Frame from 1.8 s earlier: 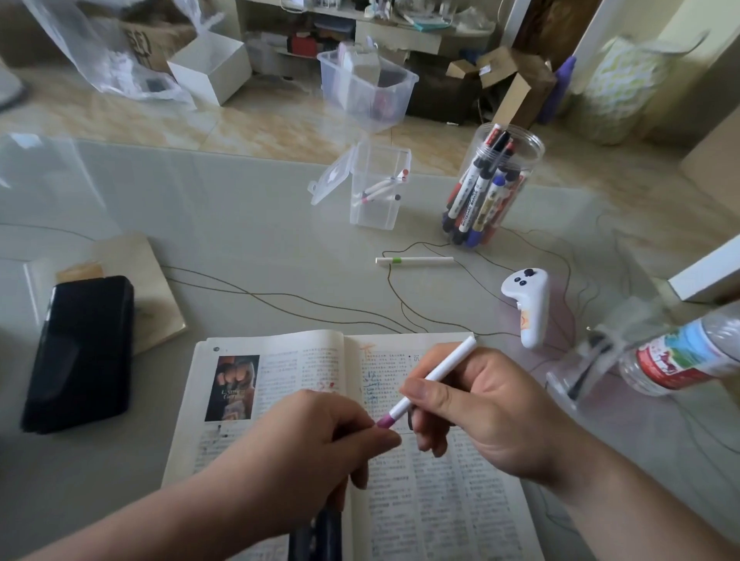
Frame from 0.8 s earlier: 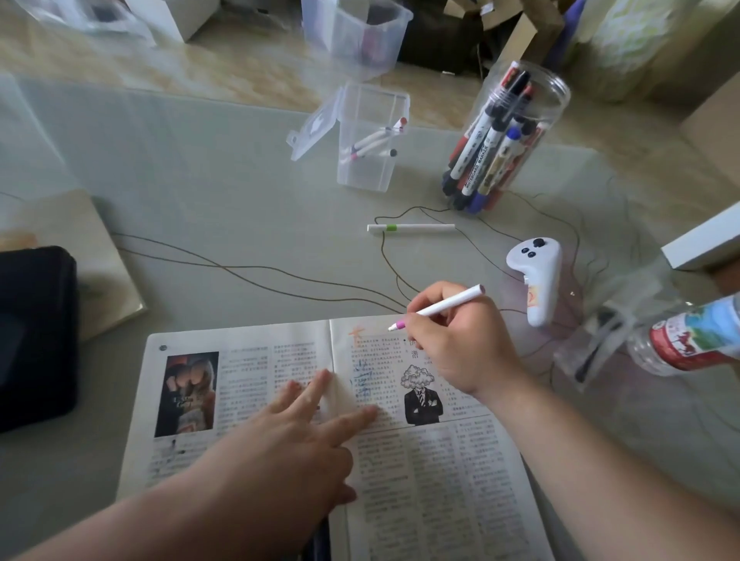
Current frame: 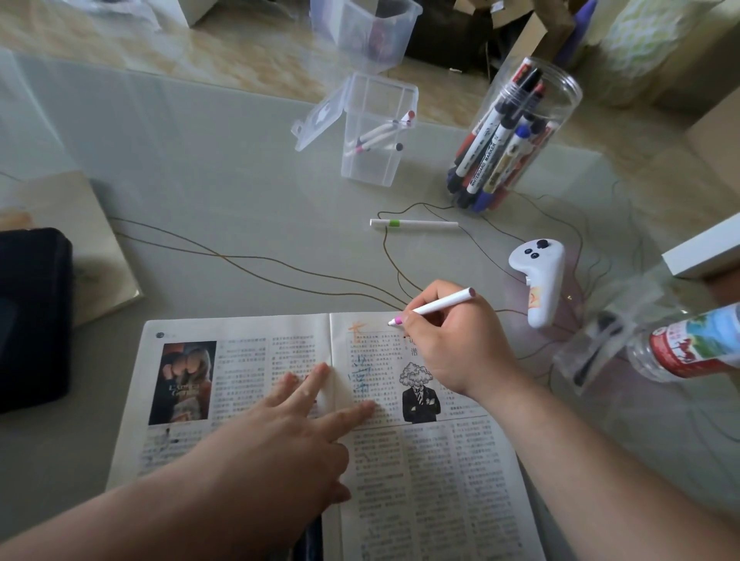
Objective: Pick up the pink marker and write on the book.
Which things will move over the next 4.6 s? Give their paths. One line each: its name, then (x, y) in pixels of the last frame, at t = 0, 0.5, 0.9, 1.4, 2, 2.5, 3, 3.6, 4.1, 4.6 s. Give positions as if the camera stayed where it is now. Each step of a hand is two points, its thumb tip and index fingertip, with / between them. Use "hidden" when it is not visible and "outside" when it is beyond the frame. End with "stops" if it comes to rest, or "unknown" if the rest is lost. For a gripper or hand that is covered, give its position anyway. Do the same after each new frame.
white marker with pink band: (432, 307) (422, 316) (434, 310) (433, 316) (490, 336) (511, 411) (512, 402) (435, 415) outside outside
left hand: (355, 489)/(337, 470) (356, 482)/(340, 461) (359, 480)/(339, 460) (356, 483)/(336, 465) (379, 400)/(372, 407) (449, 463)/(425, 518) (440, 464)/(397, 506) (426, 390)/(408, 380) outside outside
right hand: (403, 314)/(412, 324) (394, 323)/(405, 335) (401, 316)/(412, 327) (399, 325)/(413, 334) (436, 360)/(441, 359) (450, 439)/(450, 435) (439, 423)/(451, 457) (435, 396)/(441, 410) outside outside

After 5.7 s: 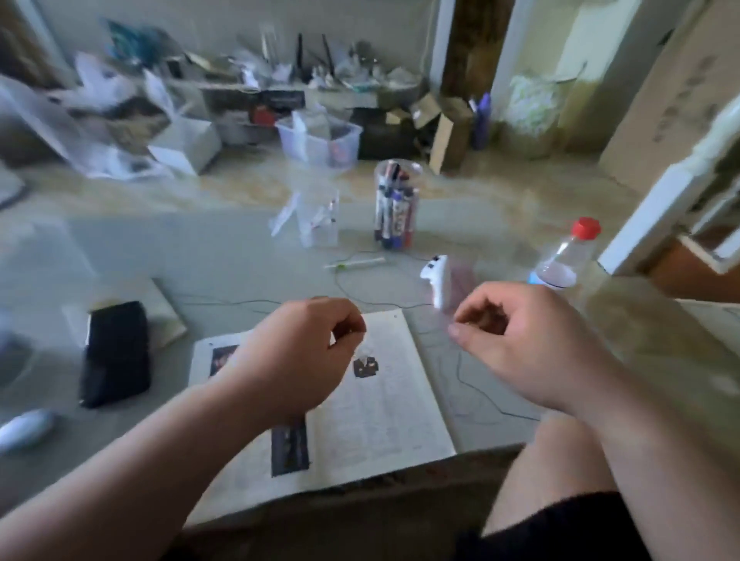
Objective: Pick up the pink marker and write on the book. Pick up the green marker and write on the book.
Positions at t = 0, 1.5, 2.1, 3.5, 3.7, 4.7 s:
white marker with green band: (355, 264) (328, 321) (346, 344) (357, 306) stops
left hand: (359, 327)/(363, 335) (299, 308)/(300, 297) (312, 339)/(308, 342) (324, 410)/(329, 338) stops
right hand: (447, 330)/(460, 334) (317, 317)/(320, 331) (333, 340)/(332, 337) (342, 307)/(341, 310) (347, 308)/(348, 311) (340, 310)/(353, 315)

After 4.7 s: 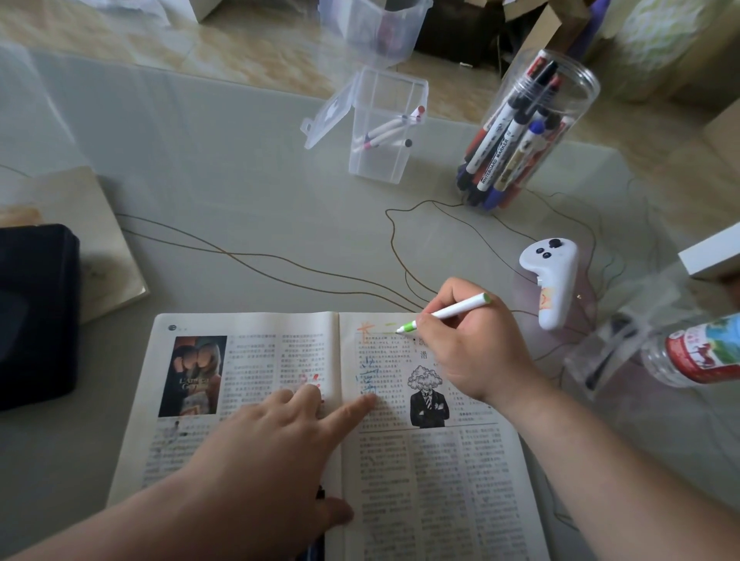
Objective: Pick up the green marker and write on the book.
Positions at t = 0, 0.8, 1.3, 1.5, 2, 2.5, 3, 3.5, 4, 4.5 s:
white marker with green band: (444, 313) (447, 316) (454, 318) (494, 293) (493, 378) (501, 403) (514, 373) (511, 375) (492, 406) (449, 326)
left hand: (373, 505)/(395, 378) (374, 504)/(396, 376) (380, 505)/(396, 366) (387, 456)/(363, 293) (363, 498)/(424, 301) (397, 522)/(466, 325) (432, 392)/(427, 345) (392, 348)/(407, 387) (408, 400)/(409, 426) (382, 321)/(371, 326)
right hand: (416, 315)/(434, 327) (423, 318)/(429, 327) (430, 322)/(446, 330) (455, 297)/(465, 304) (467, 387)/(448, 381) (463, 406)/(456, 415) (516, 406)/(481, 382) (521, 391)/(523, 371) (496, 420)/(501, 423) (503, 335)/(492, 324)

